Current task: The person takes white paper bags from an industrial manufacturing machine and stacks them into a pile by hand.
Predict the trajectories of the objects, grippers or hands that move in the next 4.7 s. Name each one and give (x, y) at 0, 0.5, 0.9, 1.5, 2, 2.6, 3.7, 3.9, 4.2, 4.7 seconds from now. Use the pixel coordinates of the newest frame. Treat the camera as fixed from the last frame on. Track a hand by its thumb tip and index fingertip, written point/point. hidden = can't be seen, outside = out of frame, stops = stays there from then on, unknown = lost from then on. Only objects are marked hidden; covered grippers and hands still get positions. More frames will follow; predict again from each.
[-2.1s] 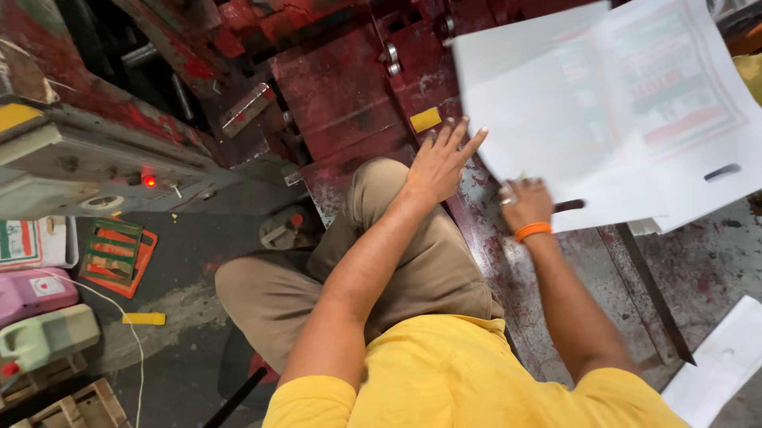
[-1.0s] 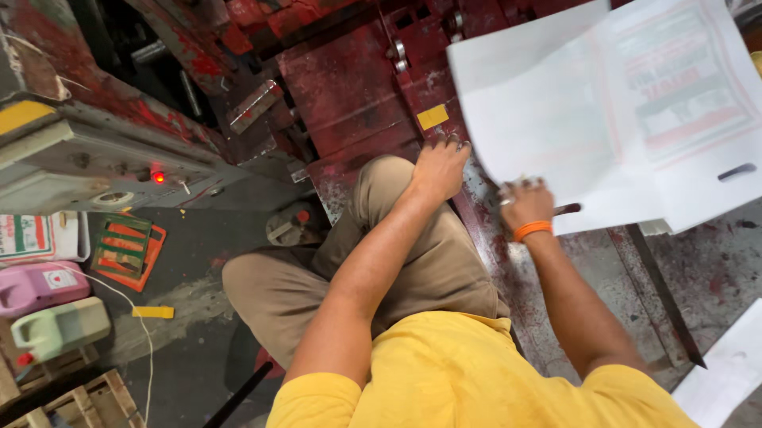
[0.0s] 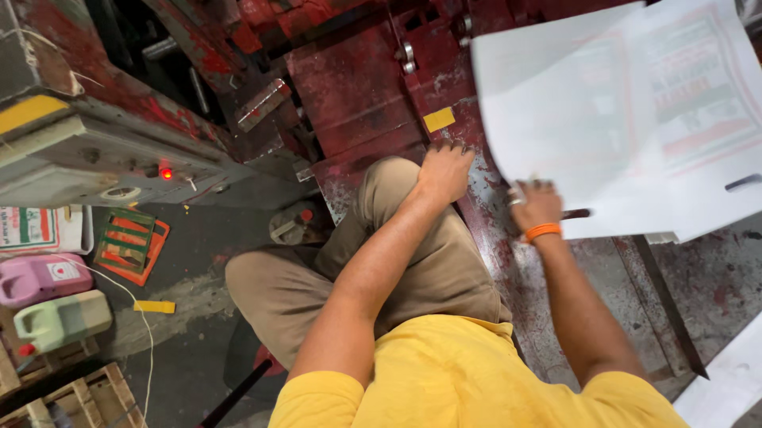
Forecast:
white printed bag: (571, 125) (492, 99) (449, 11) hidden hidden hidden hidden hidden hidden hidden
white printed bag: (705, 113) (705, 113) (643, 116) (497, 105) (422, 12) hidden hidden hidden hidden hidden
white printed bag: hidden hidden hidden (689, 115) (611, 121) (499, 102) hidden hidden hidden hidden
white printed bag: hidden hidden hidden hidden (716, 114) (716, 114) (495, 103) (470, 40) hidden hidden
white printed bag: hidden hidden hidden hidden hidden hidden (699, 115) (695, 109) (556, 131) (500, 98)
left hand: (464, 175)/(466, 154) (455, 174)/(459, 150) (459, 174)/(464, 152) (458, 173)/(480, 137) (477, 185)/(499, 154) (461, 187)/(466, 169) (463, 182)/(465, 163) (469, 186)/(467, 168) (469, 183)/(477, 152) (466, 183)/(462, 172)
right hand: (511, 193)/(519, 180) (499, 169)/(512, 146) (564, 181)/(578, 160) (484, 182)/(494, 156) (551, 191)/(560, 175) (500, 174)/(513, 151) (541, 161)/(565, 138) (602, 179)/(638, 147) (509, 202)/(514, 187) (522, 160)/(543, 134)

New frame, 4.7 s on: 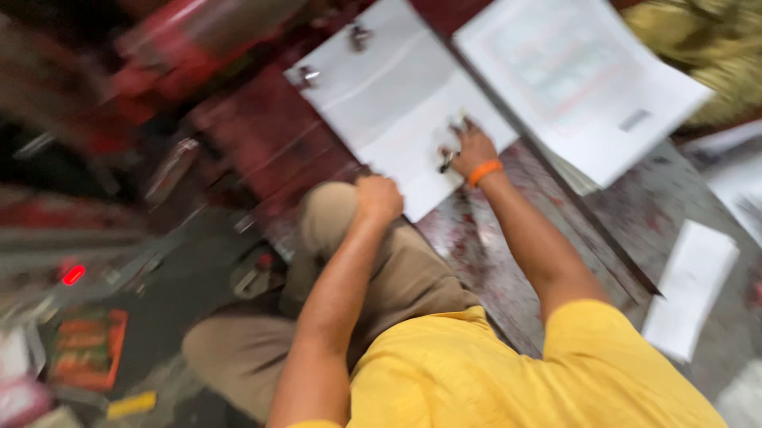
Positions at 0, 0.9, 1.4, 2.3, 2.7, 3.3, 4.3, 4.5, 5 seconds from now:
white printed bag: (574, 77) (402, 111) (338, 46) hidden hidden hidden hidden hidden hidden
white printed bag: hidden (567, 80) (544, 81) (363, 72) hidden hidden hidden hidden hidden
white printed bag: hidden hidden hidden (569, 75) (446, 124) (371, 73) hidden hidden hidden
white printed bag: hidden hidden hidden hidden (568, 75) (571, 72) (384, 89) (384, 89) hidden
white printed bag: hidden hidden hidden hidden hidden hidden (571, 72) (553, 77) (412, 115)
left hand: (398, 189)/(393, 179) (394, 191)/(396, 149) (408, 186)/(409, 143) (402, 191)/(393, 177) (398, 189)/(396, 156) (396, 191)/(388, 179) (397, 194)/(387, 184) (403, 190)/(397, 173) (395, 187)/(400, 145)
right hand: (444, 154)/(455, 125) (407, 198)/(400, 165) (505, 161)/(515, 137) (521, 152)/(548, 116) (431, 208)/(431, 191) (509, 141)/(538, 108) (488, 139)/(513, 115) (514, 160)/(527, 127) (411, 214)/(404, 186)

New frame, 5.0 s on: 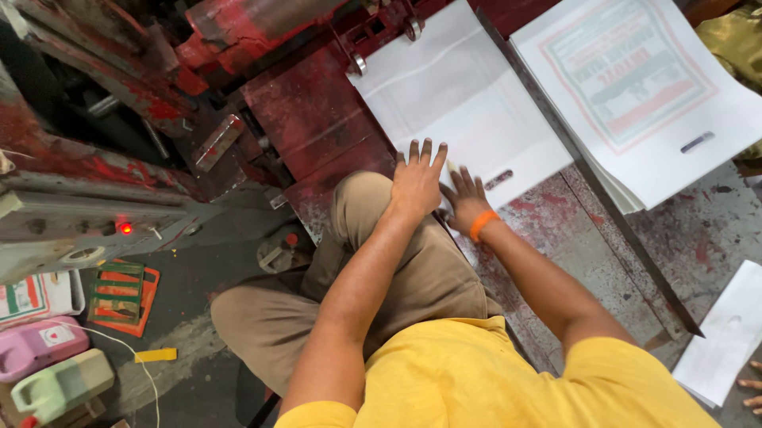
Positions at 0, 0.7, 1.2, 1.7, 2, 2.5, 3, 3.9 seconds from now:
white printed bag: (460, 113) (344, 17) hidden hidden hidden hidden hidden hidden
white printed bag: (637, 89) (545, 116) (449, 107) (366, 28) hidden hidden hidden hidden
white printed bag: hidden (644, 91) (644, 91) (564, 108) (466, 124) (419, 69) hidden hidden
white printed bag: hidden hidden hidden (638, 92) (638, 92) (637, 87) (474, 135) hidden
white printed bag: hidden hidden hidden hidden hidden hidden (634, 89) (522, 120)
left hand: (431, 184)/(442, 142) (441, 185)/(456, 139) (433, 183)/(447, 146) (438, 185)/(443, 154) (436, 183)/(442, 149) (434, 190)/(427, 181) (437, 185)/(437, 156) (437, 187)/(437, 155)
right hand: (443, 213)/(440, 184) (507, 181)/(515, 167) (453, 182)/(454, 155) (519, 175)/(533, 158) (446, 215)/(449, 192) (566, 155)/(601, 122) (451, 217)/(452, 197) (484, 195)/(493, 176)

